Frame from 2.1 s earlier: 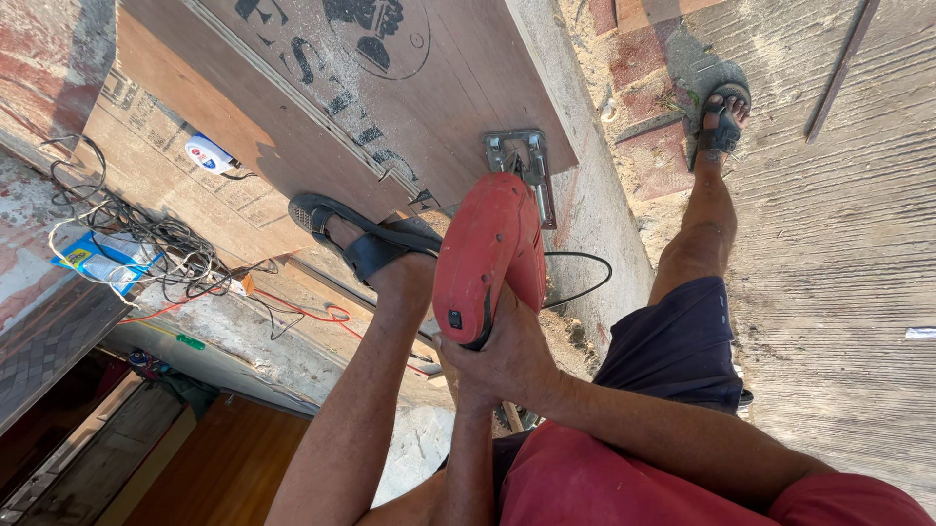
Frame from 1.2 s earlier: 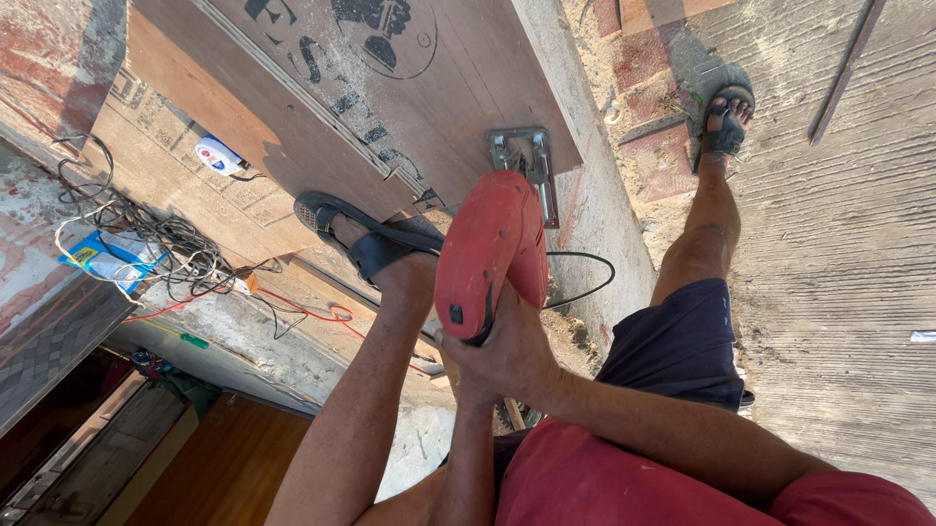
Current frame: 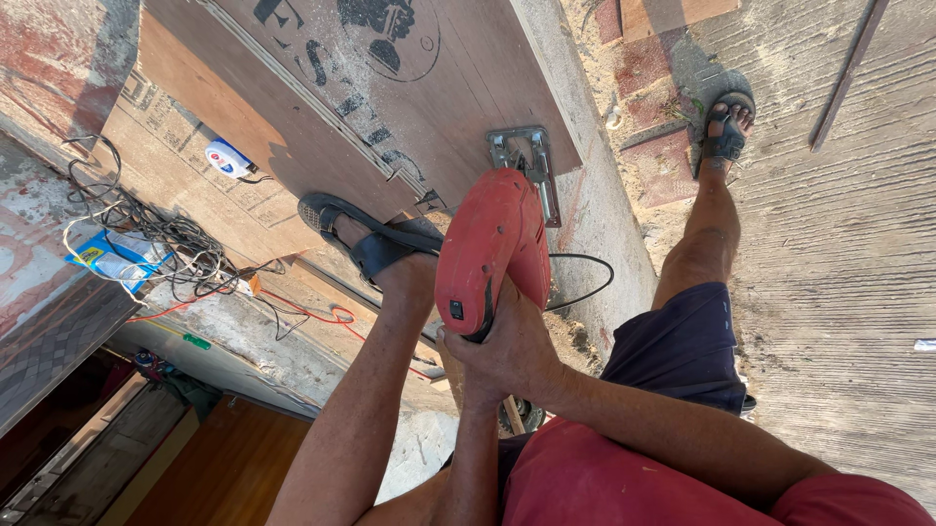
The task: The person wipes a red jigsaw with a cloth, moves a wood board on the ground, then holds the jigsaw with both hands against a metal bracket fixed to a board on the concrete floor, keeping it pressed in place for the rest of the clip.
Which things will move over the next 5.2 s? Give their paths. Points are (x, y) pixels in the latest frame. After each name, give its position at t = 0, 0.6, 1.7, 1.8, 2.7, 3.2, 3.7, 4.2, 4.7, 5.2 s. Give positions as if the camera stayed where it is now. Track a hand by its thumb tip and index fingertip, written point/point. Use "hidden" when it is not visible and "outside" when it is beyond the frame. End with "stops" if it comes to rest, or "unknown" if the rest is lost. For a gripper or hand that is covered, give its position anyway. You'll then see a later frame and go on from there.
red jigsaw: (497, 244) (515, 217) (515, 246) (518, 248) (524, 244) (524, 243) (524, 244) (524, 250) (527, 248) (528, 258)
left hand: (523, 343)/(481, 303) (553, 312)/(525, 275) (567, 347)/(515, 316) (570, 345)/(525, 313) (586, 334)/(543, 302) (585, 333)/(544, 302) (587, 326)/(531, 299) (589, 334)/(545, 301) (588, 337)/(545, 308) (593, 350)/(549, 323)
right hand: (449, 334)/(469, 273) (474, 307)/(492, 265) (467, 333)/(483, 286) (469, 333)/(486, 285) (483, 334)/(496, 283) (488, 335)/(499, 284) (490, 329)/(504, 278) (491, 331)/(507, 277) (492, 340)/(509, 282) (500, 352)/(512, 298)

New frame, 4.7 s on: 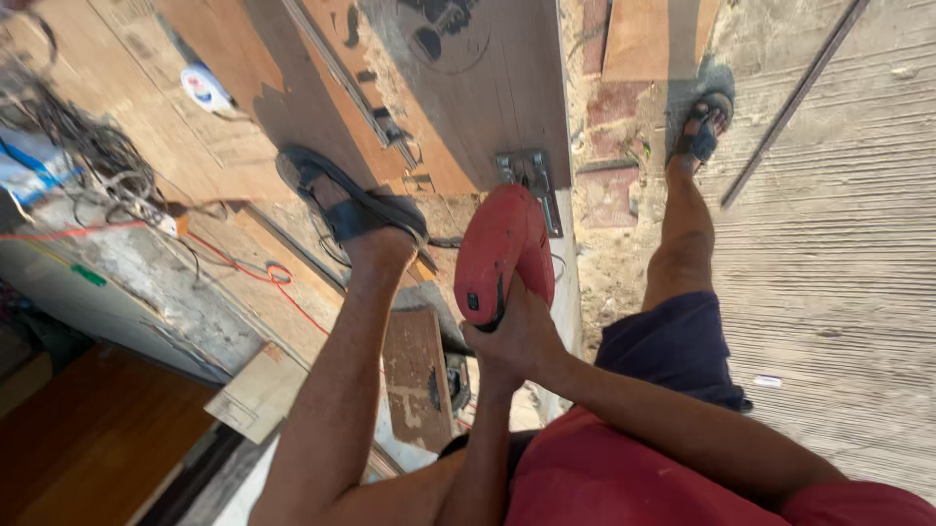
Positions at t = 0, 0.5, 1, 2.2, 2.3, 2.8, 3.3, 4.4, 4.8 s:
red jigsaw: (506, 244) (504, 254) (505, 292) (502, 264) stops
left hand: (541, 337)/(505, 304) (542, 350)/(505, 319) (538, 387)/(503, 348) (531, 357)/(497, 320) (531, 356)/(496, 320) (529, 356)/(502, 323) (529, 359)/(498, 321) stops
right hand: (466, 325)/(490, 273) (470, 338)/(490, 289) (465, 368)/(482, 329) (459, 339)/(478, 304) (459, 340)/(479, 303) (456, 339)/(478, 303) (456, 336)/(476, 301) stops

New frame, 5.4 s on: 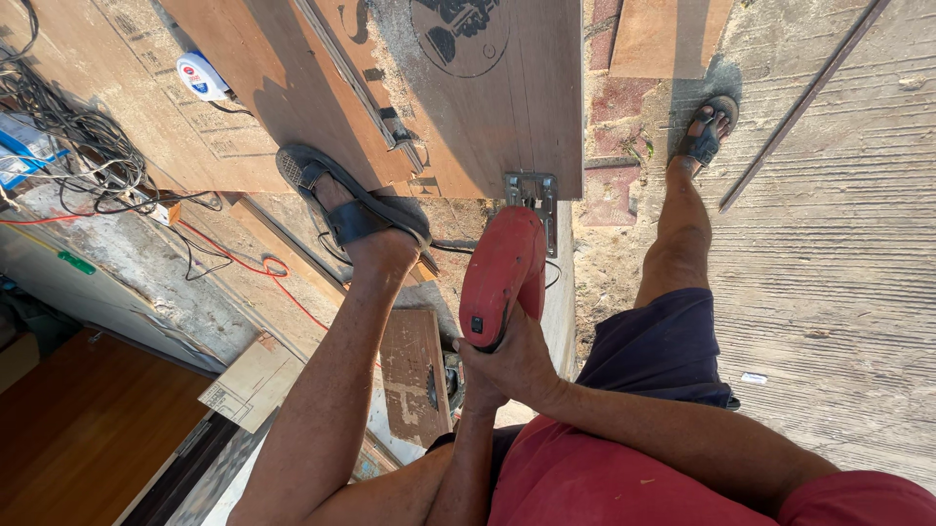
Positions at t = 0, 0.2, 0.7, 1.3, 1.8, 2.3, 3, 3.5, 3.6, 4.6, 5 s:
left hand: (530, 366)/(494, 323) (531, 364)/(493, 323) (529, 364)/(494, 322) (528, 361)/(494, 322) (533, 361)/(499, 320) (535, 357)/(501, 317) (533, 358)/(495, 317) (526, 353)/(478, 308) (523, 346)/(473, 303) (359, 191)/(378, 185) (362, 193)/(380, 195)
right hand: (460, 347)/(482, 303) (459, 345)/(481, 304) (458, 342)/(480, 300) (457, 341)/(479, 301) (456, 340)/(479, 295) (459, 342)/(481, 294) (457, 341)/(480, 294) (454, 340)/(476, 296) (453, 338)/(476, 294) (448, 335)/(470, 293) (445, 331)/(468, 292)

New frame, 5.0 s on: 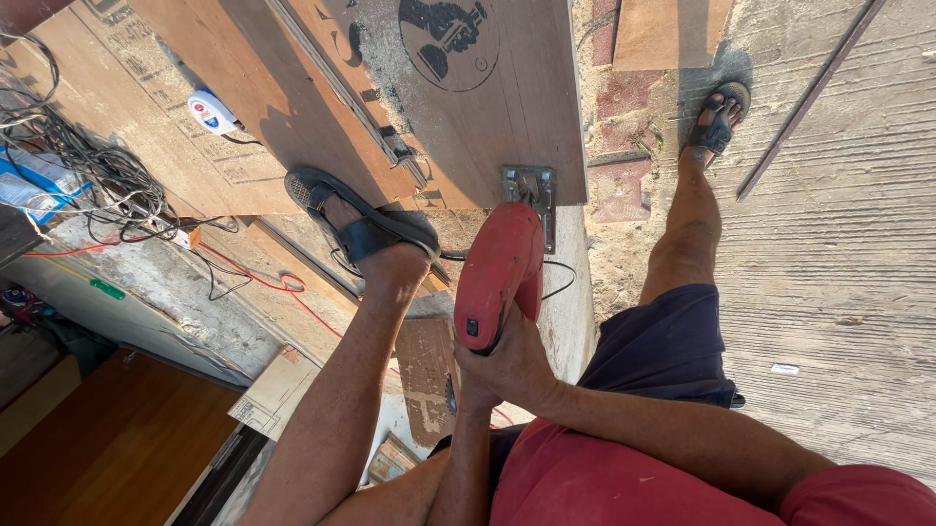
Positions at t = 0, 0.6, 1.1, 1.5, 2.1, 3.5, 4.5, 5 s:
left hand: (368, 209)/(386, 210) (378, 208)/(387, 211) (374, 207)/(385, 209) (375, 206)/(390, 208) (370, 206)/(387, 206) (359, 207)/(385, 203) (355, 200)/(381, 193) (339, 200)/(377, 179)
right hand: (455, 343)/(476, 302) (451, 341)/(475, 297) (452, 339)/(478, 295) (450, 339)/(476, 295) (451, 338)/(475, 295) (465, 344)/(486, 283) (481, 341)/(502, 285) (476, 336)/(498, 285)

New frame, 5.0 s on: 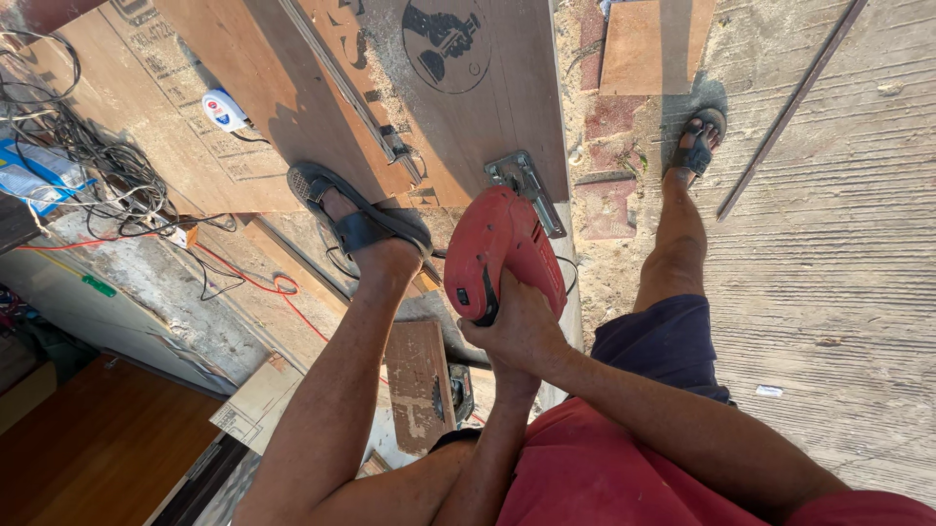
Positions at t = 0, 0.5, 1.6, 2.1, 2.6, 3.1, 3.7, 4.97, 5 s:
red jigsaw: (503, 247) (507, 249) (512, 251) (498, 251) (487, 243) (478, 234) (462, 237) (473, 242) (473, 241)
left hand: (339, 194)/(376, 178) (353, 202)/(381, 191) (347, 198)/(378, 185) (350, 196)/(374, 181) (346, 192)/(382, 180) (400, 231)/(415, 216) (429, 320)/(424, 238) (454, 318)/(433, 257) (454, 316)/(433, 254)
right hand: (465, 322)/(487, 276) (472, 326)/(495, 279) (478, 326)/(499, 282) (460, 326)/(481, 277) (440, 318)/(465, 270) (416, 303)/(437, 275) (386, 296)/(405, 268) (407, 311)/(429, 269) (406, 311)/(430, 267)

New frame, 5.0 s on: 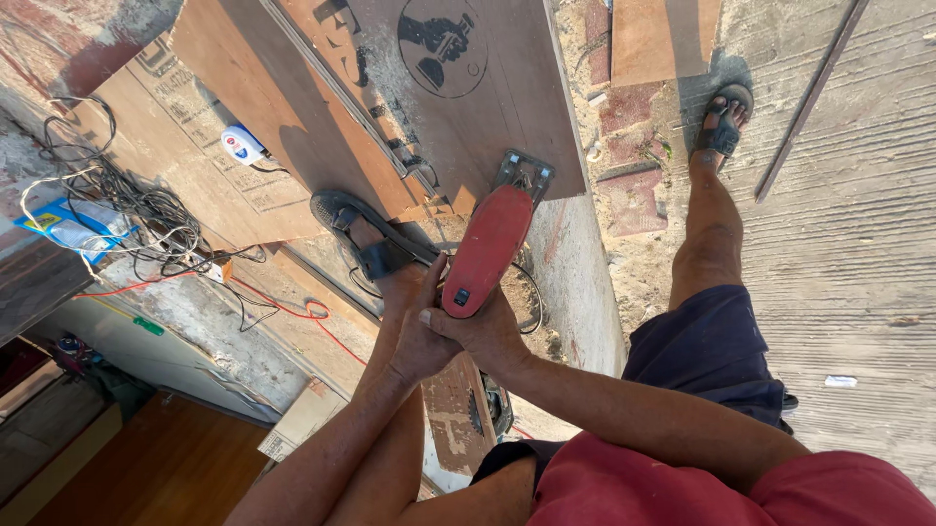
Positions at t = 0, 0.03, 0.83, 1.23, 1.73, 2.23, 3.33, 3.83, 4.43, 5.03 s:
red jigsaw: (490, 244) (490, 244) (496, 236) (497, 235) (497, 231) (490, 230) (485, 230) (479, 228) (473, 222) (464, 217)
left hand: (478, 325)/(451, 264) (478, 323)/(451, 261) (474, 329)/(462, 287) (471, 320)/(464, 287) (473, 317)/(468, 294) (476, 318)/(468, 297) (466, 332)/(458, 287) (454, 333)/(448, 284) (446, 334)/(446, 286) (440, 330)/(449, 279)
right hand: (428, 320)/(448, 276) (428, 320)/(449, 274) (432, 315)/(447, 284) (439, 301)/(453, 284) (439, 298)/(450, 281) (439, 297)/(449, 282) (430, 297)/(451, 281) (425, 296)/(449, 276) (417, 303)/(447, 274) (419, 316)/(450, 272)

